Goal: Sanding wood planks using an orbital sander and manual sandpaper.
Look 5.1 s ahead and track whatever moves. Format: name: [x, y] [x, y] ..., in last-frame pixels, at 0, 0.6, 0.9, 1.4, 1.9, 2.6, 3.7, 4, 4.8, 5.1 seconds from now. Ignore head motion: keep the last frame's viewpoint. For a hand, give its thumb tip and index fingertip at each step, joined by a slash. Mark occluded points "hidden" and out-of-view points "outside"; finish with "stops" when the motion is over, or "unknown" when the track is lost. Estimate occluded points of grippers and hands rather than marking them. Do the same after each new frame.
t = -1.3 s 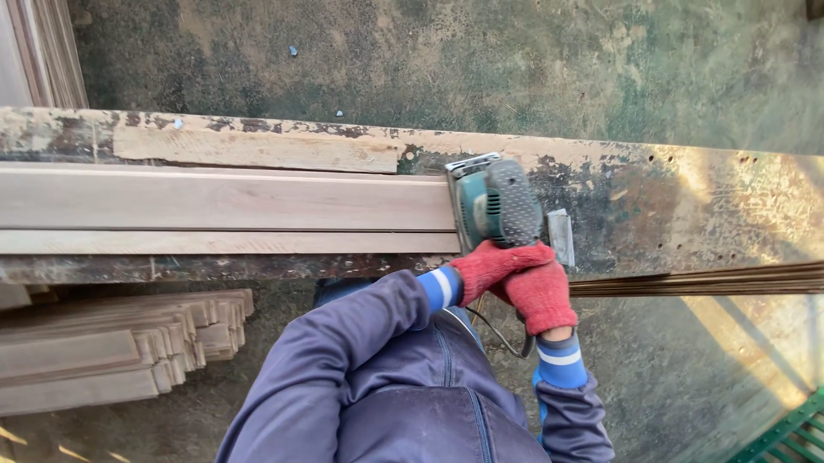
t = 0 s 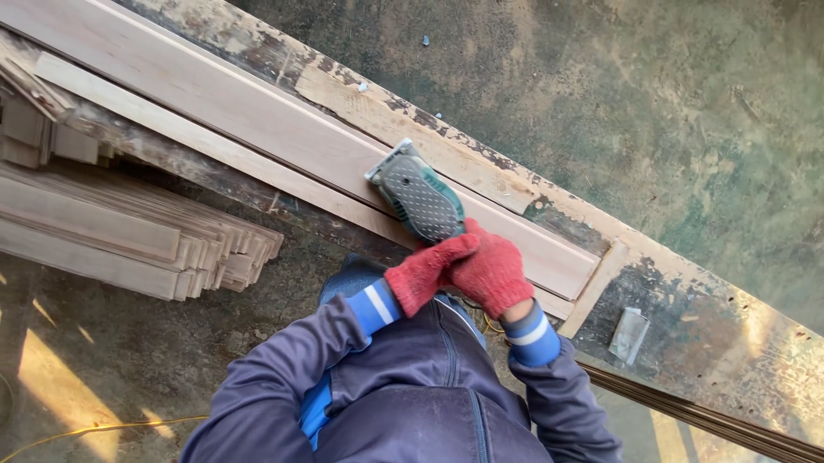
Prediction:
green and gray orbital sander: [417, 193] [437, 201] [523, 239] [638, 277] [561, 254] [642, 286] [426, 195] [336, 150] [399, 177] [483, 219]
left hand: [484, 244]/[481, 241] [539, 267]/[527, 258] [623, 290]/[599, 279] [716, 353]/[658, 341] [636, 314]/[600, 302] [707, 367]/[655, 363] [481, 252]/[474, 234] [388, 182]/[392, 187] [478, 223]/[457, 235] [547, 271]/[515, 266]
right hand: [455, 252]/[462, 228] [478, 241]/[474, 230] [577, 284]/[567, 258] [617, 330]/[616, 319] [594, 320]/[590, 302] [615, 345]/[625, 335] [446, 256]/[460, 250] [375, 208]/[393, 205] [443, 238]/[465, 233] [501, 282]/[520, 271]

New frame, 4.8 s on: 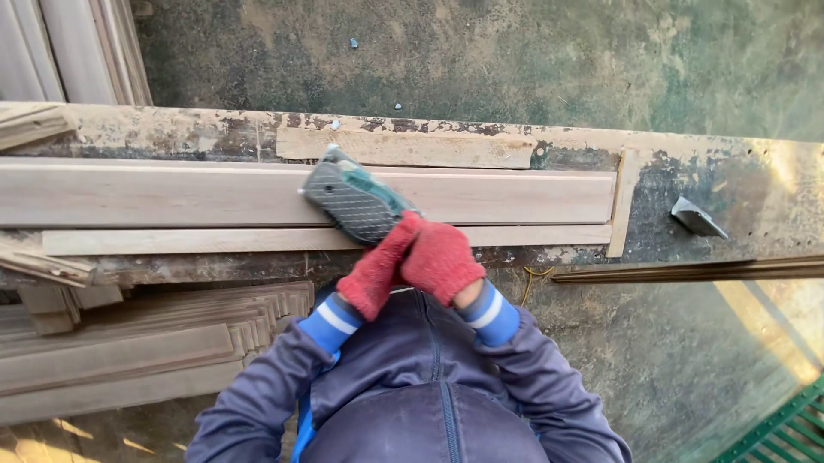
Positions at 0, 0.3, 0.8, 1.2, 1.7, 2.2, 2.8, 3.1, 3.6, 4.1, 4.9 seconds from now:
green and gray orbital sander: [354, 197] [450, 202] [565, 213] [631, 212] [528, 212] [376, 200] [467, 214] [547, 212] [590, 225] [501, 210] [353, 217]
left hand: [445, 212]/[431, 228] [526, 229]/[497, 233] [663, 254]/[613, 262] [700, 262]/[651, 279] [607, 250]/[575, 260] [471, 224]/[472, 228] [573, 240]/[530, 251] [638, 247]/[610, 253] [678, 262]/[653, 286] [586, 226]/[569, 224] [461, 220]/[451, 212]
right hand: [419, 236]/[438, 222] [490, 254]/[503, 235] [578, 274]/[585, 251] [606, 278]/[608, 257] [532, 280]/[534, 264] [419, 253]/[427, 244] [504, 263]/[508, 240] [567, 270]/[570, 248] [632, 279]/[631, 258] [552, 248]/[559, 230] [412, 232]/[406, 214]

